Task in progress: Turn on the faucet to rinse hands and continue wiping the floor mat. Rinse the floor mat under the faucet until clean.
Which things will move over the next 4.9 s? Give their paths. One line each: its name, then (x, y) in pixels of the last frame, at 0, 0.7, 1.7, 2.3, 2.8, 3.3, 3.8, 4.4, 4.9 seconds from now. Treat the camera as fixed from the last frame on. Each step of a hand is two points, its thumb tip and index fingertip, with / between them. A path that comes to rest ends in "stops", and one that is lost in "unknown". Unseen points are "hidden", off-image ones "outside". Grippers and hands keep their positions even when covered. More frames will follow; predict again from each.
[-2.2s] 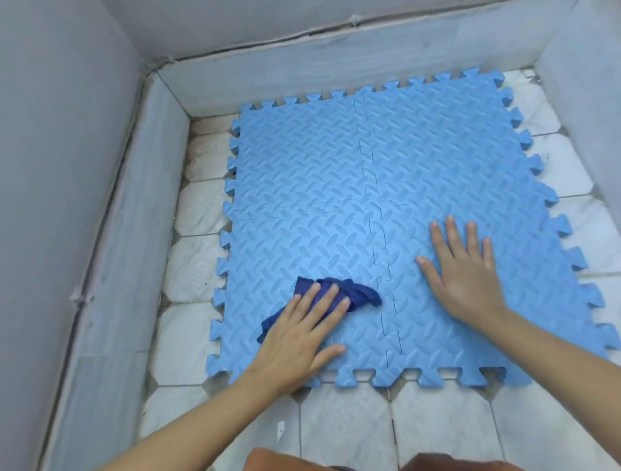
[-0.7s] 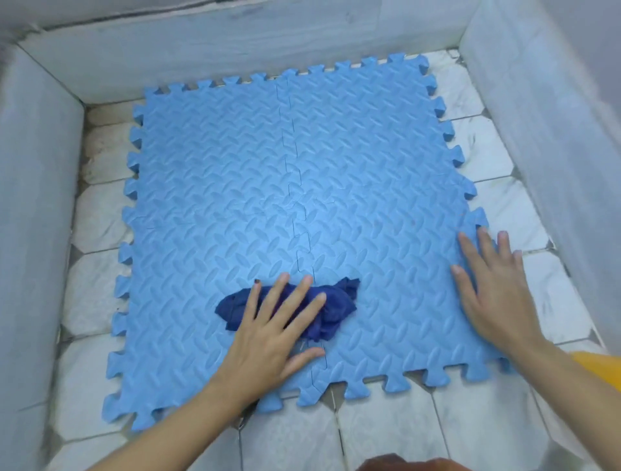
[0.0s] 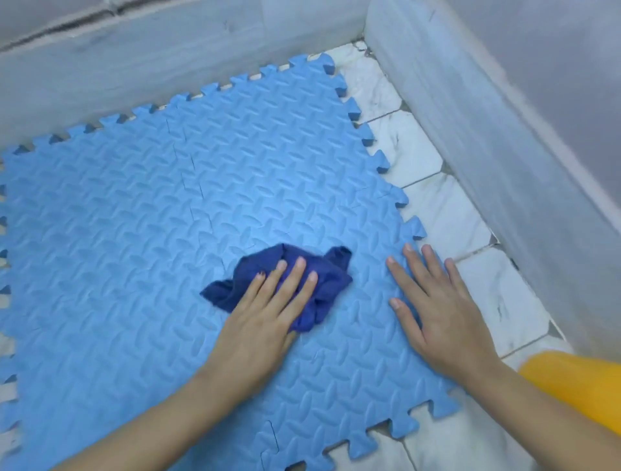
blue interlocking foam mat: (209, 238) (209, 238) (209, 238) (209, 238) (209, 238) (209, 238) (209, 238) (209, 238) (216, 261)
dark blue cloth: (281, 282) (308, 394) (389, 249) (355, 312) (459, 427) (467, 432) (467, 432) (467, 432) hidden
left hand: (292, 323)/(307, 274) (320, 439)/(352, 407) (422, 294)/(433, 258) (337, 385)/(389, 351) outside/(536, 401) (556, 356)/(532, 270) (361, 232)/(313, 159) (16, 257)/outside (19, 250)/(22, 281)
right hand: (397, 295)/(395, 256) (453, 284)/(432, 251) (411, 367)/(501, 313) (429, 383)/(494, 323) outside outside (482, 339)/(537, 254) (264, 202)/(284, 133) (304, 148)/(367, 142)

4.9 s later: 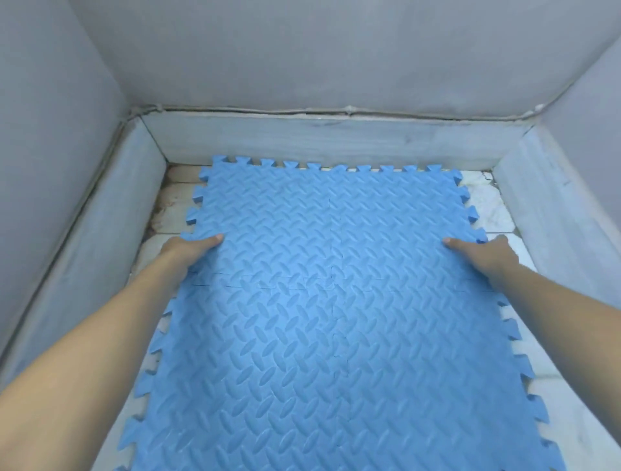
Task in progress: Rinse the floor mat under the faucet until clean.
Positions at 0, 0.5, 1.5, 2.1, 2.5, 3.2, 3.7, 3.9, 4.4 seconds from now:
blue interlocking foam mat: (335, 291) (358, 198) (416, 83) (403, 77) (438, 69) (299, 75) (413, 85) (445, 88) (365, 95)
left hand: (231, 231)/(203, 249) (170, 137)/(156, 161) outside/(180, 18) outside outside outside (232, 3)/(231, 12) (264, 17)/(262, 19) outside
right hand: (442, 237)/(483, 248) (558, 148)/(551, 166) outside outside outside outside outside (269, 74)/outside (322, 247)/(300, 214)

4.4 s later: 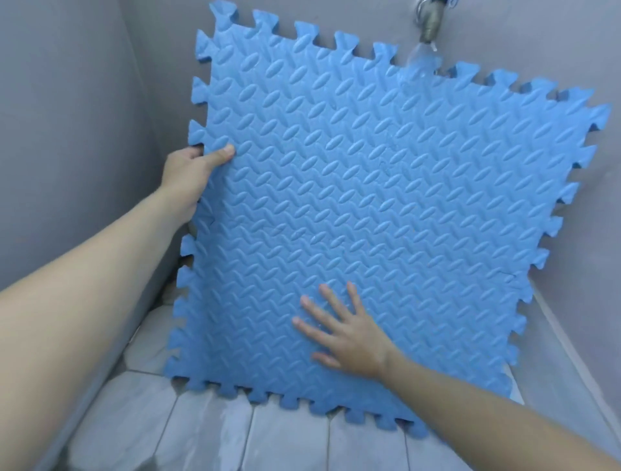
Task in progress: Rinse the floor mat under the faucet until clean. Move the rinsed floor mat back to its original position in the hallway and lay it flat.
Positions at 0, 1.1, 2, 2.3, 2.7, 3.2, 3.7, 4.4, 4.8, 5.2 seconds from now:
blue interlocking foam mat: (364, 243) (405, 272) (336, 269) (337, 282) (365, 259) (339, 271) (458, 149) hidden hidden hidden
left hand: (240, 146)/(235, 146) (267, 185)/(249, 194) (205, 168)/(180, 175) (205, 166)/(180, 172) (254, 197)/(200, 161) (225, 217)/(173, 186) (146, 80)/(37, 34) unknown
right hand: (314, 348)/(298, 314) (334, 209)/(352, 169) (476, 99)/outside (504, 208)/(560, 187) (538, 239)/(553, 252) (504, 261)/(526, 269) outside unknown

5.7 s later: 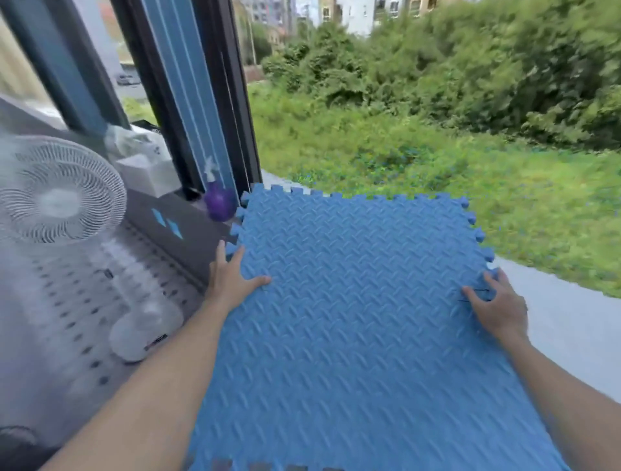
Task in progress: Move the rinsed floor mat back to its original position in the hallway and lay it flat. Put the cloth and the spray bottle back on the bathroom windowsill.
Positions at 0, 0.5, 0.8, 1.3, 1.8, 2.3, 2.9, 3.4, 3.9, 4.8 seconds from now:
blue interlocking foam mat: (354, 306) (192, 360) (173, 391) (224, 421) (231, 430) (232, 415) (232, 415) (232, 415) (232, 415) hidden
left hand: (272, 275)/(241, 244) (89, 385)/(49, 375) (86, 429)/(47, 434) (173, 458)/(149, 459) (192, 467)/(171, 465) (214, 445)/(195, 435) (256, 411)/(248, 395) (345, 422)/(355, 407) outside outside
right hand: (460, 289)/(479, 284) (264, 301)/(271, 289) (235, 332)/(242, 316) (256, 384)/(264, 366) (264, 399)/(267, 380) (268, 405)/(276, 387) (317, 415)/(334, 412) outside outside outside

